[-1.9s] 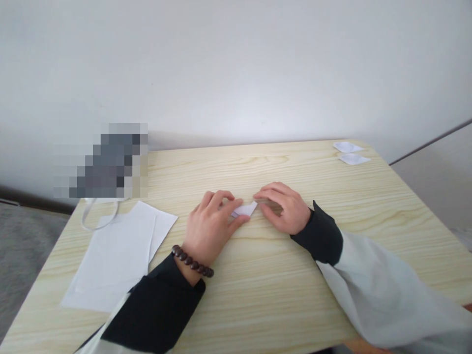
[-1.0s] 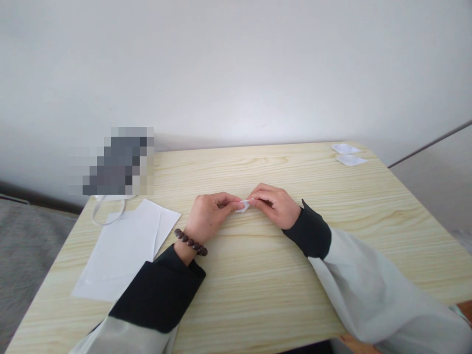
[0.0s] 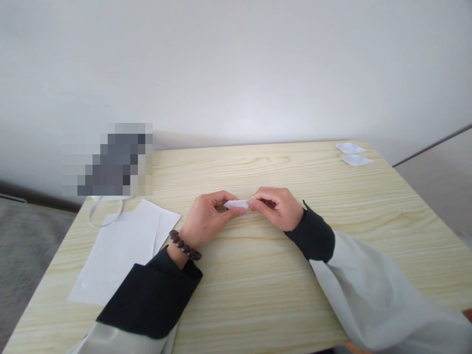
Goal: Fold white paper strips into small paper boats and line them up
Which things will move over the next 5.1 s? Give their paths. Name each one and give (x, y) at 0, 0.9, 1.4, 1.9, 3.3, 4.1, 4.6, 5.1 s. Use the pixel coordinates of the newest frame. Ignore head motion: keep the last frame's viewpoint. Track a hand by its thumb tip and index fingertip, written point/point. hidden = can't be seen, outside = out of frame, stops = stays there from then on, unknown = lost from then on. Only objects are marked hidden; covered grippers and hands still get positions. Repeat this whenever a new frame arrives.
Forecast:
folded white paper boat: (238, 205) (240, 192) (235, 195) (243, 203) (239, 203) (240, 200) (243, 205) (240, 204)
left hand: (247, 208)/(242, 208) (240, 193)/(244, 192) (239, 195)/(240, 186) (240, 206)/(245, 189) (238, 200)/(239, 193) (236, 194)/(236, 197) (243, 198)/(240, 202) (250, 206)/(243, 209)
right hand: (249, 202)/(252, 211) (253, 199)/(242, 195) (244, 209)/(241, 199) (251, 203)/(247, 199) (252, 198)/(246, 200) (258, 198)/(246, 200) (250, 198)/(248, 200) (248, 199)/(246, 200)

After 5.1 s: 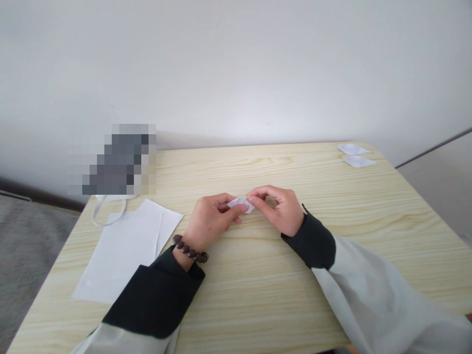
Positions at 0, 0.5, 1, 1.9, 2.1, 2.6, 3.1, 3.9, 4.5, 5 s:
folded white paper boat: (242, 205) (243, 206) (245, 212) (247, 196) (248, 196) (247, 193) (247, 193) (244, 201) (242, 206) (247, 203)
left hand: (251, 207)/(244, 210) (242, 199)/(242, 202) (245, 203)/(245, 204) (234, 190)/(232, 193) (236, 195)/(237, 192) (237, 201)/(232, 199) (236, 197)/(229, 198) (242, 206)/(233, 193) (242, 206)/(243, 209) (240, 205)/(241, 199)
right hand: (249, 199)/(248, 200) (245, 205)/(245, 202) (248, 202)/(246, 206) (260, 187)/(258, 187) (260, 187)/(257, 187) (262, 186)/(259, 188) (256, 198)/(260, 191) (252, 204)/(254, 204) (249, 206)/(258, 203) (254, 197)/(252, 197)

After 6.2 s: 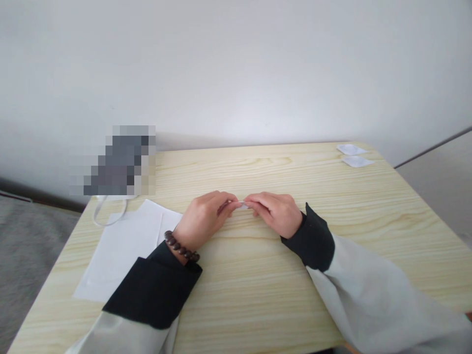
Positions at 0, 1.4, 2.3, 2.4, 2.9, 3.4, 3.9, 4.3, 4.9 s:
folded white paper boat: (243, 206) (244, 204) (245, 196) (244, 197) (245, 203) stops
right hand: (249, 204)/(245, 204) (254, 202)/(246, 200) (261, 196)/(252, 192) (260, 199)/(253, 199) (260, 205)/(254, 208) (258, 209)/(253, 212) (254, 207)/(254, 208) (251, 207)/(248, 205) (251, 206)/(248, 204)

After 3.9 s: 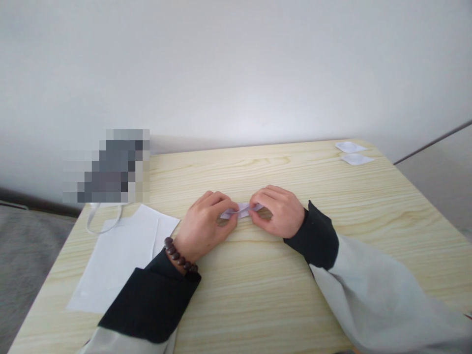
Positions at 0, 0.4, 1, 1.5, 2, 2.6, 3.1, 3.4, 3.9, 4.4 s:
folded white paper boat: (243, 210) (242, 209) (242, 208) (242, 208) (242, 208) (243, 207) (244, 200) (245, 201) (247, 202) (245, 207)
left hand: (235, 214)/(239, 212) (236, 214)/(242, 208) (236, 209)/(240, 205) (235, 210)/(236, 206) (233, 209)/(236, 207) (237, 212)/(236, 207) (229, 202)/(231, 196) (230, 202)/(231, 198) (232, 204)/(233, 203) (232, 204)/(234, 208)
right hand: (252, 210)/(252, 210) (249, 210)/(246, 207) (249, 209)/(246, 207) (247, 208)/(246, 205) (249, 209)/(245, 206) (248, 211)/(247, 204) (262, 201)/(260, 198) (263, 208)/(259, 200) (264, 199)/(261, 197) (258, 204)/(256, 205)

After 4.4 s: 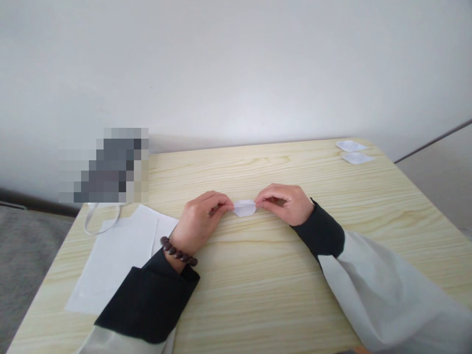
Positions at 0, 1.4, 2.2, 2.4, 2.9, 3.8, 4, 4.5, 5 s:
folded white paper boat: (244, 207) (237, 212) (235, 216) (234, 216) (233, 216) (236, 205) (241, 201) (242, 205) (276, 184)
left hand: (231, 205)/(233, 209) (237, 213)/(240, 208) (239, 212)/(241, 212) (240, 213)/(242, 213) (240, 212)/(242, 213) (237, 212)/(234, 199) (234, 210)/(228, 196) (230, 207)/(233, 206) (228, 204)/(229, 197)
right hand: (258, 204)/(256, 205) (248, 220)/(246, 208) (248, 215)/(245, 213) (248, 214)/(245, 213) (247, 213)/(246, 213) (258, 203)/(257, 204) (261, 199)/(261, 200) (258, 202)/(258, 202) (290, 176)/(288, 176)

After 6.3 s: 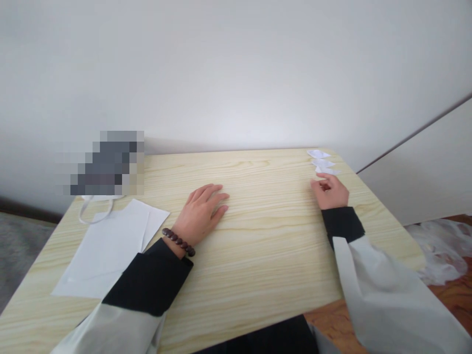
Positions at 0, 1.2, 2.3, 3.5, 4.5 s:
small white paper sheet: (127, 229) (126, 234) (170, 212) (195, 199) (227, 190)
left hand: (226, 207)/(229, 198) (135, 247)/(135, 251) (170, 232)/(169, 230) (155, 238)/(158, 235) (224, 189)/(225, 189)
right hand: (312, 181)/(317, 175) (230, 201)/(226, 199) (197, 218)/(191, 207) (221, 203)/(216, 203) (243, 191)/(244, 171)

